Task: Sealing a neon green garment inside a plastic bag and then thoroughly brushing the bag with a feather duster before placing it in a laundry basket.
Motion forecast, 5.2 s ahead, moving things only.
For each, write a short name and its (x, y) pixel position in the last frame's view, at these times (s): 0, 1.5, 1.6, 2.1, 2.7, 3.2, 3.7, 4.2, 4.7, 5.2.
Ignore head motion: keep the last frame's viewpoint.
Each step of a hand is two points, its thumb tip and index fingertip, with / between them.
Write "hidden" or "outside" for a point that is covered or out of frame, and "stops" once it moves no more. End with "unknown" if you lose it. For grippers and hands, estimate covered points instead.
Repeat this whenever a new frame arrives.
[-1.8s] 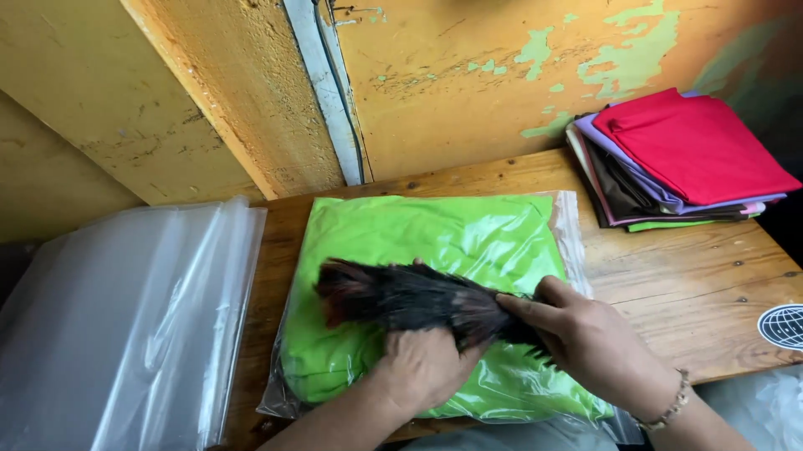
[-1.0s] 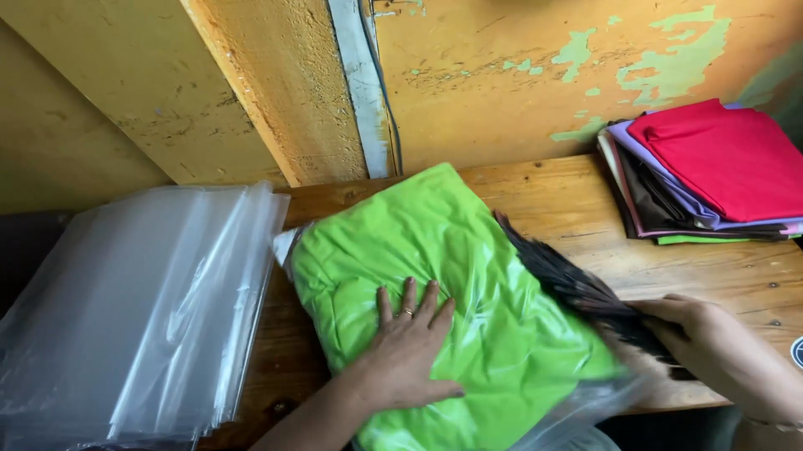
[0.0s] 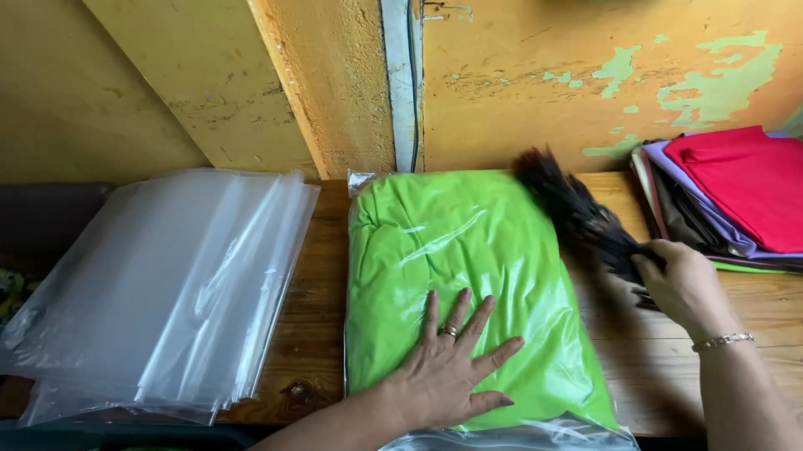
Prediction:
neon green garment in clear zip bag: (470, 298) (515, 300) (513, 304) (505, 290) stops
black feather duster: (596, 228) (469, 329) (515, 273) (496, 286) (496, 288) (542, 267) (588, 256) (579, 268) (528, 305) (511, 304)
left hand: (512, 402)/(524, 338) (492, 402)/(511, 325) (492, 393)/(500, 317) (474, 286)/(438, 299) (462, 280)/(477, 243) (522, 357)/(496, 291) (480, 308)/(452, 264) (505, 341)/(481, 274) (507, 358)/(488, 307) (511, 359)/(484, 327)
right hand: (636, 259)/(638, 259) (542, 360)/(508, 321) (588, 318)/(561, 272) (567, 348)/(540, 301) (567, 360)/(540, 301) (608, 338)/(592, 292) (641, 322)/(636, 283) (647, 329)/(636, 293) (606, 363)/(585, 316) (582, 346)/(564, 308)

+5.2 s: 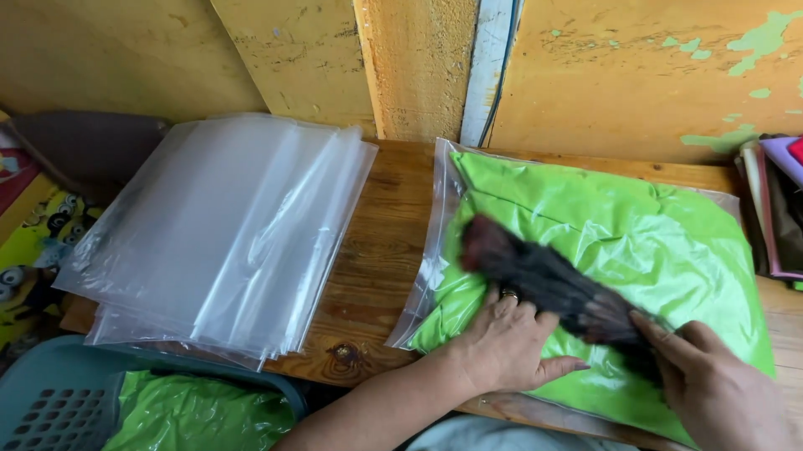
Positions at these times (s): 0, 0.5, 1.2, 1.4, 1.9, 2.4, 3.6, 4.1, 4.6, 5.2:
neon green garment in clear zip bag: (590, 282) (590, 282) (590, 282) (590, 282) (590, 282) (590, 282) (592, 288) (602, 250) (636, 247) (557, 272)
black feather duster: (575, 298) (576, 304) (603, 289) (617, 281) (619, 277) (598, 306) hidden (678, 318) outside (618, 276)
left hand: (585, 362)/(548, 321) (589, 349)/(525, 253) (514, 263)/(464, 216) (519, 259)/(463, 214) (553, 306)/(519, 231) (571, 323)/(525, 240) (587, 190)/(573, 153) (651, 202)/(650, 184) (596, 309)/(594, 314) (607, 349)/(588, 279)
right hand: (652, 356)/(638, 312) (651, 367)/(632, 321) (689, 357)/(674, 315) (697, 349)/(682, 306) (697, 348)/(683, 304) (678, 374)/(666, 330) unknown

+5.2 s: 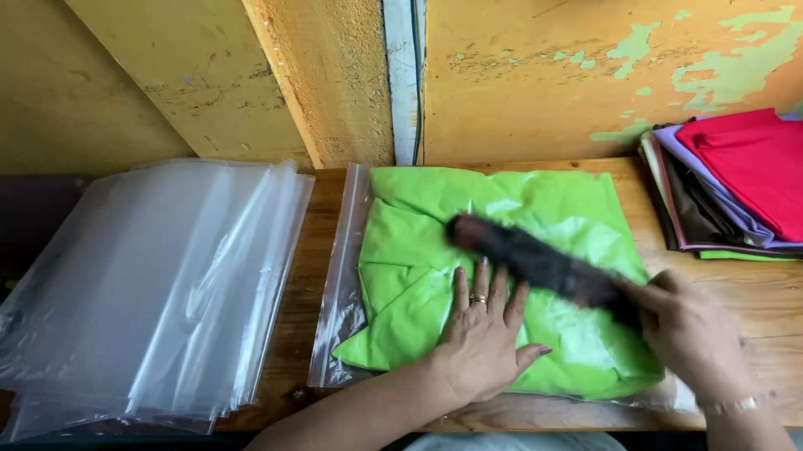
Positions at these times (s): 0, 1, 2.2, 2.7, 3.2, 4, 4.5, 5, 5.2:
neon green garment in clear zip bag: (496, 278) (501, 275) (501, 275) (501, 275) (501, 275) (501, 275) (501, 275) (501, 310) (504, 310)
black feather duster: (555, 272) (455, 305) (470, 217) (554, 221) (635, 251) (544, 310) (564, 278) (594, 283) (632, 278)
left hand: (550, 345)/(525, 280) (551, 365)/(527, 304) (559, 363)/(529, 290) (553, 348)/(509, 272) (555, 351)/(510, 274) (541, 338)/(508, 315) (551, 331)/(488, 262) (434, 330)/(491, 300) (556, 339)/(502, 271)
right hand: (638, 307)/(616, 279) (547, 316)/(523, 304) (527, 236)/(506, 223) (601, 260)/(588, 237) (665, 326)/(664, 296) (620, 392)/(607, 346) (638, 363)/(628, 316) (665, 345)/(655, 311) (674, 346)/(671, 318)

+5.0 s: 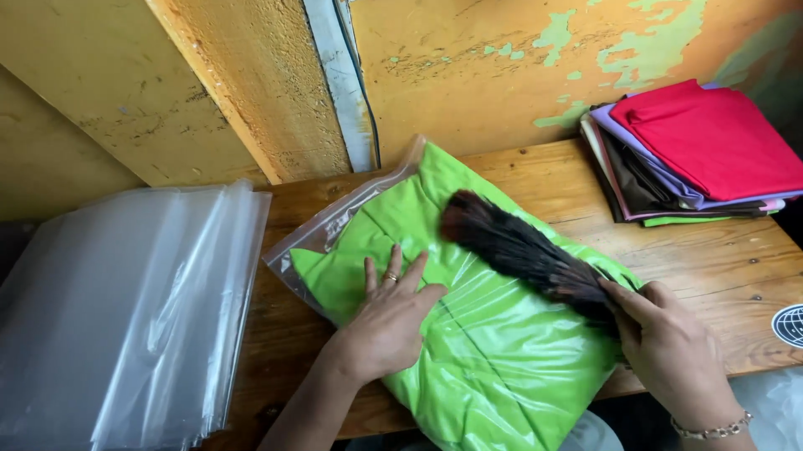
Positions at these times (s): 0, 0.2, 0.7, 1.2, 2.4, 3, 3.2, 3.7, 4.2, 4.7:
neon green garment in clear zip bag: (458, 301) (457, 300) (477, 320) (473, 312) (463, 305) stops
black feather duster: (546, 263) (581, 254) (625, 260) (592, 209) (484, 218) (541, 223) (497, 264) (477, 292) (491, 265) (548, 198)
left hand: (393, 329)/(447, 293) (505, 322)/(452, 263) (432, 320)/(449, 307) (516, 389)/(512, 306) (485, 344)/(459, 284) (487, 328)/(454, 270) (485, 330)/(452, 276) (485, 333)/(448, 314) (498, 346)/(452, 298) (504, 392)/(448, 323)
right hand: (615, 314)/(603, 283) (625, 313)/(621, 287) (691, 332)/(688, 298) (646, 243)/(638, 219) (534, 242)/(521, 227) (603, 283)/(590, 249) (559, 300)/(544, 271) (549, 348)/(529, 304) (560, 321)/(546, 289) (561, 245)/(563, 234)

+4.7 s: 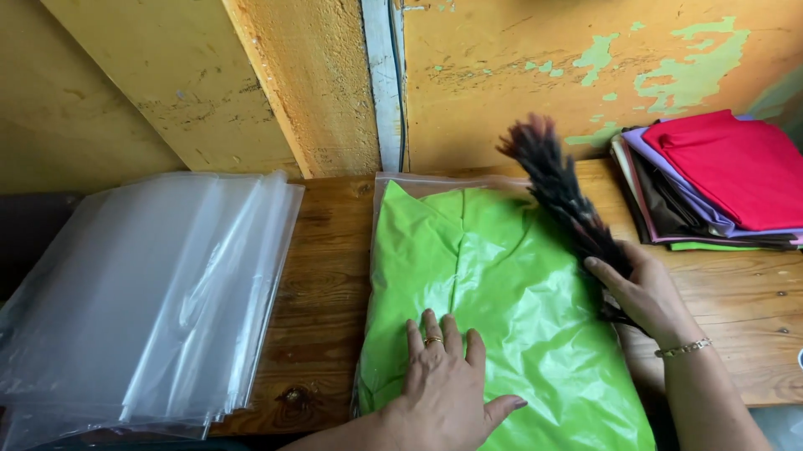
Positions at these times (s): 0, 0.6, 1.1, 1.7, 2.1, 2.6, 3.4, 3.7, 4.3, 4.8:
neon green garment in clear zip bag: (492, 316) (449, 313) (455, 302) (455, 293) stops
black feather duster: (577, 215) (511, 333) (607, 236) (589, 208) (478, 250) (394, 310) (434, 246) (454, 249) (565, 263) (606, 245)
left hand: (527, 398)/(473, 327) (385, 310)/(412, 266) (467, 323)/(431, 260) (470, 327)/(440, 262) (472, 317)/(443, 253) (463, 353)/(455, 304) (454, 369)/(407, 282) (460, 362)/(412, 279) (473, 351)/(433, 277) (474, 351)/(436, 285)
right hand: (588, 262)/(590, 252) (563, 380)/(546, 352) (657, 279)/(642, 254) (640, 253)/(629, 233) (566, 301)/(537, 264) (460, 425)/(453, 332) (543, 315)/(516, 277) (562, 342)/(542, 295) (644, 369)/(638, 325) (671, 315)/(665, 284)

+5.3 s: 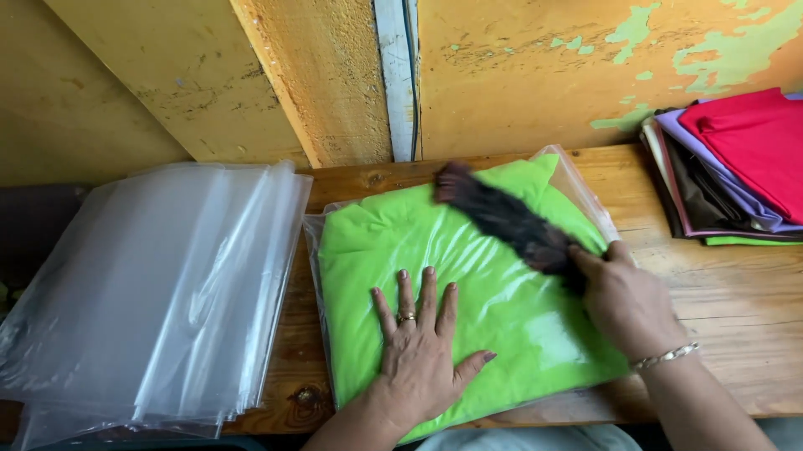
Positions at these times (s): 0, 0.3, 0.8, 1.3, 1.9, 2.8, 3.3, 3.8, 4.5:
neon green garment in clear zip bag: (470, 291) (470, 291) (470, 291) (470, 291) (470, 291) (461, 305) (531, 300) (525, 291) (525, 290)
black feather duster: (527, 232) (544, 227) (653, 236) (547, 230) (522, 255) (669, 241) stops
left hand: (492, 352)/(452, 283) (493, 351)/(453, 282) (493, 354)/(454, 284) (492, 356)/(455, 286) (492, 358)/(452, 287) (425, 250)/(394, 223) (454, 271)/(397, 261) (489, 292)/(472, 242) (512, 348)/(493, 281)
right hand: (599, 282)/(570, 250) (600, 291)/(585, 252) (686, 291)/(696, 296) (588, 276)/(575, 252) (577, 326)/(561, 284) (579, 338)/(575, 313) (563, 200)/(568, 152) (566, 274)/(568, 224) (585, 342)/(589, 287)

